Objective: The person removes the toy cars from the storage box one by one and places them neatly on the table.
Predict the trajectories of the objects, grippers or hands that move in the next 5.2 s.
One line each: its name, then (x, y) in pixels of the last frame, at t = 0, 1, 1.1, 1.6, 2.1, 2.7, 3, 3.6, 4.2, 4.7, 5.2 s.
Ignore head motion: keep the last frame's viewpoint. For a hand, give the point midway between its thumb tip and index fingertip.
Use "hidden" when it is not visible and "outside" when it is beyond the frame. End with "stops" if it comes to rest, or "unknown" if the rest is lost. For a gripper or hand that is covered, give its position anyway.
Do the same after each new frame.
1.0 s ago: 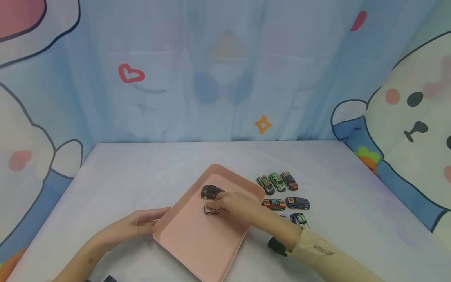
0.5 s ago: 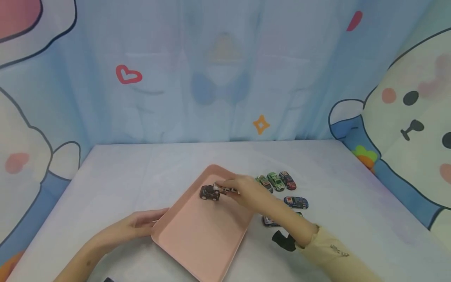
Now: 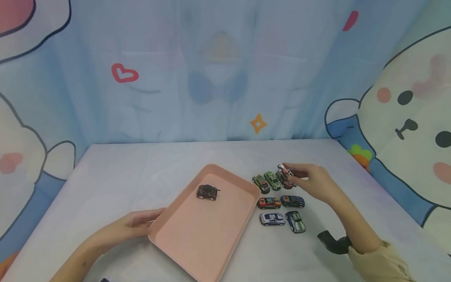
white and red toy car: (286, 171) (314, 213) (313, 215) (310, 220) stops
black toy car: (207, 192) (207, 192) (207, 192) (207, 192) (207, 192) (207, 192) (205, 192) (206, 197) (235, 185) (271, 215) (275, 237)
right hand: (296, 171) (322, 211) (321, 213) (318, 215) (305, 180) (227, 186) (222, 192) (223, 194) (250, 184) (285, 211) (290, 233)

